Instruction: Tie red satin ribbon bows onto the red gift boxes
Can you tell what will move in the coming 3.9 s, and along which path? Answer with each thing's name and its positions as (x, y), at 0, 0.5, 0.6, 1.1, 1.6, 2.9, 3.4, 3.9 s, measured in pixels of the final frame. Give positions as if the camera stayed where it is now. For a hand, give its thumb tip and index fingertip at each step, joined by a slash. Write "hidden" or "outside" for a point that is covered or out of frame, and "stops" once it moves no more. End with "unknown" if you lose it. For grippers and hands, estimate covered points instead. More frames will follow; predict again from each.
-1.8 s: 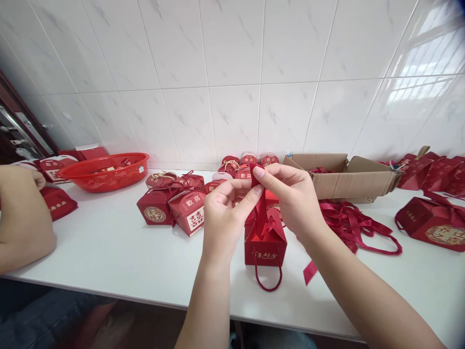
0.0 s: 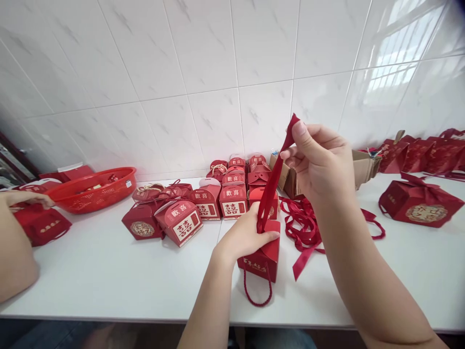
red gift box with cord handle: (262, 255) (284, 267) (294, 271) (300, 276) (300, 275) (304, 271) (275, 259) (273, 261)
red satin ribbon: (275, 179) (284, 183) (287, 184) (296, 182) (296, 183) (303, 178) (287, 174) (278, 181)
left hand: (279, 232)/(275, 212) (294, 236)/(277, 223) (298, 238)/(279, 230) (304, 241)/(279, 231) (300, 239)/(279, 232) (303, 245)/(280, 223) (272, 233)/(265, 229) (265, 238)/(259, 228)
right hand: (297, 122)/(293, 140) (300, 120)/(295, 140) (301, 119)/(295, 140) (309, 118)/(304, 140) (305, 121)/(302, 140) (326, 111)/(310, 137) (305, 117)/(300, 141) (297, 124)/(288, 143)

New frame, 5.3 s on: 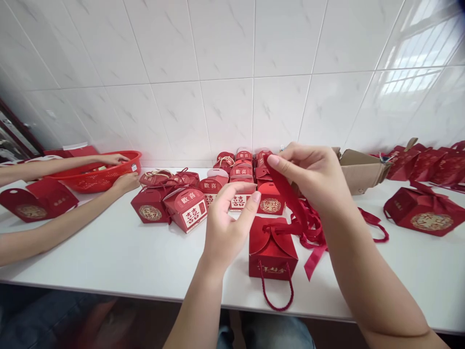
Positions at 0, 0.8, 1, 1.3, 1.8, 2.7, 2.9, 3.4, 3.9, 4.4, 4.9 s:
red satin ribbon: (289, 197) (258, 212) (257, 214) (260, 216) (271, 212) (259, 202) (257, 202) (249, 210) (251, 206) (254, 206) (258, 180)
left hand: (259, 193)/(257, 188) (250, 193)/(250, 192) (254, 199)/(252, 199) (251, 196)/(248, 201) (252, 192)/(248, 198) (248, 189)/(245, 189) (253, 190)/(252, 181) (239, 189)/(246, 193) (244, 203)/(249, 195) (260, 206)/(257, 199) (239, 195)/(234, 183)
right hand: (269, 157)/(272, 172) (251, 187)/(241, 186) (247, 201)/(245, 194) (245, 195)/(250, 198) (245, 186)/(245, 195) (248, 178)/(249, 182) (247, 176)/(248, 180) (255, 195)/(253, 199) (263, 188)/(253, 200) (261, 191)/(253, 203) (272, 177)/(270, 180)

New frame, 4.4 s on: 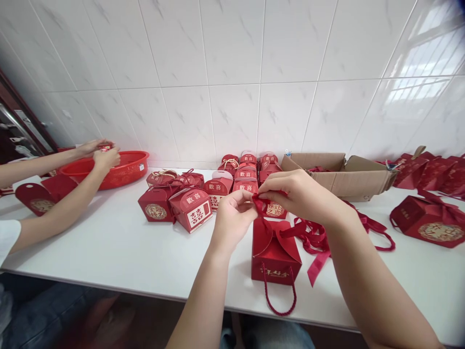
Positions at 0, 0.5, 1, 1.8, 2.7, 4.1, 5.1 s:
red satin ribbon: (259, 207) (264, 182) (274, 204) (276, 224) (273, 228) (275, 234) (278, 235)
left hand: (265, 207)/(262, 201) (245, 196)/(240, 184) (236, 194)/(230, 186) (239, 200)/(226, 195) (226, 200)/(215, 198) (254, 207)/(253, 222) (266, 221)/(253, 231)
right hand: (267, 193)/(259, 204) (278, 179)/(276, 182) (327, 201)/(324, 204) (352, 210)/(348, 218) (357, 209)/(352, 219) (308, 214)/(305, 232) (307, 233)/(303, 239)

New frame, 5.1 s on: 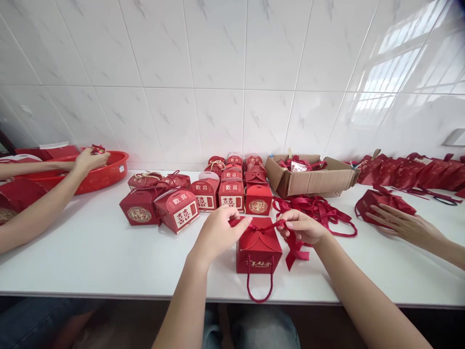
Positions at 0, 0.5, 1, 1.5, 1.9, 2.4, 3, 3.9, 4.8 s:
red gift box with cord handle: (259, 248) (259, 248) (259, 248) (259, 248) (260, 252) (261, 252) (260, 251) (260, 241) (263, 258)
red satin ribbon: (260, 229) (269, 212) (269, 213) (269, 216) (266, 216) (264, 219) (258, 226) (263, 217) (270, 219)
left hand: (249, 216)/(237, 227) (265, 219)/(264, 221) (265, 211)/(263, 216) (270, 216)/(268, 219) (266, 208)/(266, 215) (268, 215)/(275, 215) (246, 224)/(233, 239) (250, 209)/(246, 216) (270, 214)/(269, 201)
right hand: (284, 225)/(281, 231) (280, 220)/(270, 216) (269, 221)/(266, 214) (268, 225)/(269, 219) (269, 219)/(263, 215) (265, 229)/(262, 231) (266, 232)/(260, 232) (267, 217)/(265, 222) (262, 229)/(261, 237)

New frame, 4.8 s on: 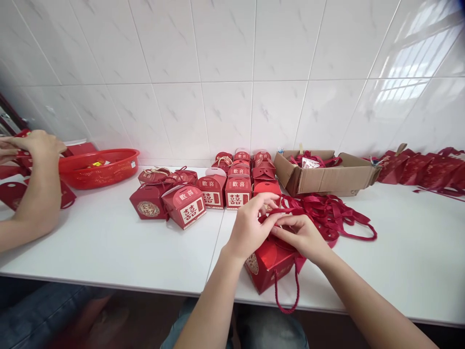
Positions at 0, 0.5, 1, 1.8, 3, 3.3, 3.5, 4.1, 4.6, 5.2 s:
red gift box with cord handle: (270, 260) (269, 254) (269, 253) (271, 252) (271, 245) (269, 245) stops
red satin ribbon: (279, 218) (272, 218) stops
left hand: (279, 213)/(278, 199) (268, 210)/(267, 210) (268, 210)/(270, 206) (272, 224)/(272, 201) (271, 223)/(270, 222) (272, 221)/(271, 222) (268, 225)/(272, 219) (265, 220)/(269, 218) (263, 216)/(268, 219) (265, 220)/(268, 224)
right hand: (270, 228)/(269, 237) (275, 218)/(273, 216) (277, 218)/(275, 195) (275, 216)/(273, 221) (275, 215)/(270, 227) (273, 218)/(270, 231) (277, 221)/(269, 222) (274, 220)/(266, 221) (272, 221)/(265, 218) (273, 220)/(267, 223)

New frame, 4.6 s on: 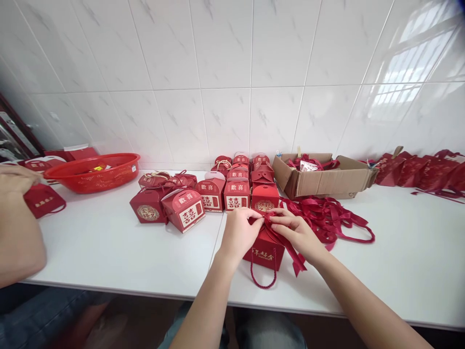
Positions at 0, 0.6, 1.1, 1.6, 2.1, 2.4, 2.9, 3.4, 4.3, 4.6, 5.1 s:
left hand: (261, 219)/(266, 222) (262, 222)/(266, 227) (264, 222)/(265, 227) (263, 224)/(268, 226) (264, 220)/(271, 223) (261, 217)/(269, 218) (258, 216)/(266, 208) (258, 216)/(262, 204) (261, 219)/(265, 202) (265, 220)/(267, 204) (266, 222)/(268, 205)
right hand: (269, 224)/(263, 221) (270, 223)/(265, 226) (269, 223)/(270, 225) (271, 225)/(274, 231) (272, 229)/(276, 232) (274, 229)/(280, 231) (281, 209)/(276, 218) (273, 223)/(266, 215) (278, 217)/(270, 213) stops

